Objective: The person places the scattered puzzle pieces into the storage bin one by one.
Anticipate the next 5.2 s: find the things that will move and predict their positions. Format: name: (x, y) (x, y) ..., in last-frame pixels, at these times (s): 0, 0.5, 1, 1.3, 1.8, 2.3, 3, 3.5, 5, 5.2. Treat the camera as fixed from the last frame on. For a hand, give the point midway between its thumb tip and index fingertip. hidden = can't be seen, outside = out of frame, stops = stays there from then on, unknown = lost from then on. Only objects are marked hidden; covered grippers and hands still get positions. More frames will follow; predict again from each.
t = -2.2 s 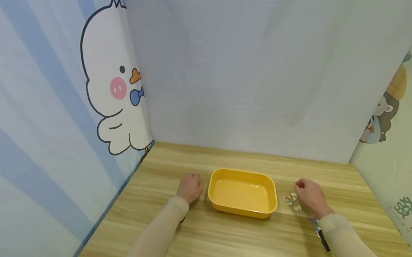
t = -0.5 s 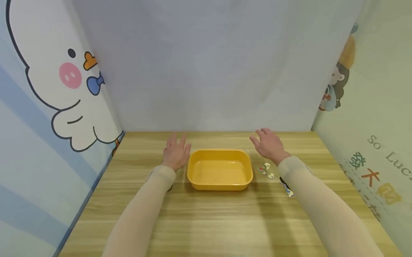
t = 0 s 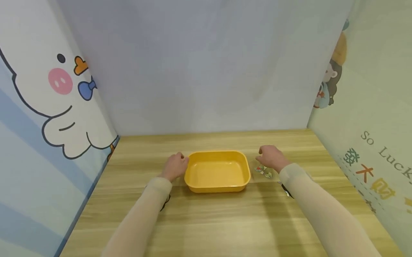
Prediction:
small red and blue puzzle piece: (259, 170) (259, 170) hidden hidden hidden hidden (257, 166) (257, 163) (232, 157) (227, 156)
left hand: (184, 155) (186, 163) (184, 170) (185, 174) stops
right hand: (252, 153) (254, 164) (251, 164) (251, 166) (250, 167) (251, 167) (251, 163) (251, 159) (228, 154) (223, 154)

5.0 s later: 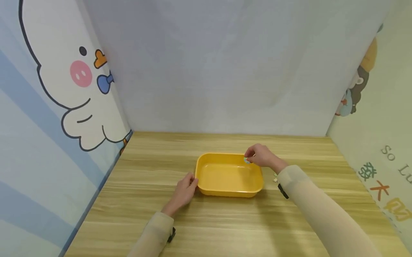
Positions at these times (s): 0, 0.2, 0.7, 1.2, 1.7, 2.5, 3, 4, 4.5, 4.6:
small red and blue puzzle piece: (247, 161) (241, 159) (230, 161) (220, 165) (214, 166) (208, 169) stops
right hand: (242, 157) (236, 156) (226, 157) (216, 161) (210, 163) (204, 165) (205, 166) (206, 166) (214, 158) (218, 156)

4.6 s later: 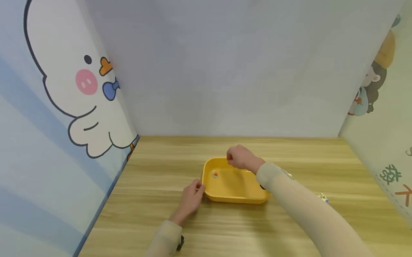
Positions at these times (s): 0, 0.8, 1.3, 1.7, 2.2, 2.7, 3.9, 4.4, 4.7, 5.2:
elongated pale yellow puzzle piece: (290, 175) (290, 175) (290, 175) (290, 175) (290, 175) (290, 175) (292, 172) (291, 167) (284, 161) (272, 155)
right hand: (225, 160) (278, 165) (282, 174) (282, 174) (281, 174) (285, 175) (285, 169) (283, 163) (277, 158) (265, 152)

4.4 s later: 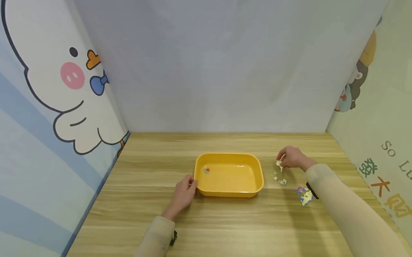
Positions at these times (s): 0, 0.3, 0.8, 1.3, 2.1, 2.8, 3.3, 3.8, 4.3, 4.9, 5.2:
elongated pale yellow puzzle piece: (279, 164) (273, 158) (262, 153) (250, 155) (231, 160) (223, 165) (217, 168) (216, 170) (214, 172) stops
right hand: (272, 161) (267, 155) (256, 150) (245, 151) (228, 156) (219, 161) (215, 165) stops

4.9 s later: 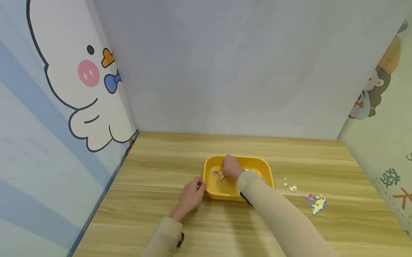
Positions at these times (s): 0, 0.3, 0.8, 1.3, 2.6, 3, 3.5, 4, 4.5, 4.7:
right hand: (222, 167) (222, 167) (224, 166) (226, 167) (256, 155) (269, 161) (277, 170) (279, 175) stops

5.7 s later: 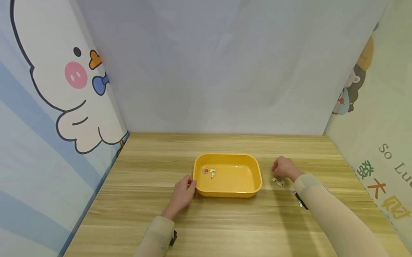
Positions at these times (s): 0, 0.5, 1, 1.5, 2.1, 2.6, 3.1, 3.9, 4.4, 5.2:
tiny pale green puzzle piece: hidden (272, 171) (270, 163) (264, 159) (247, 158) (237, 160) (231, 164) (222, 168) (220, 171) (220, 173)
right hand: (267, 171) (268, 167) (265, 159) (256, 152) (242, 153) (234, 157) (227, 160) (219, 166) stops

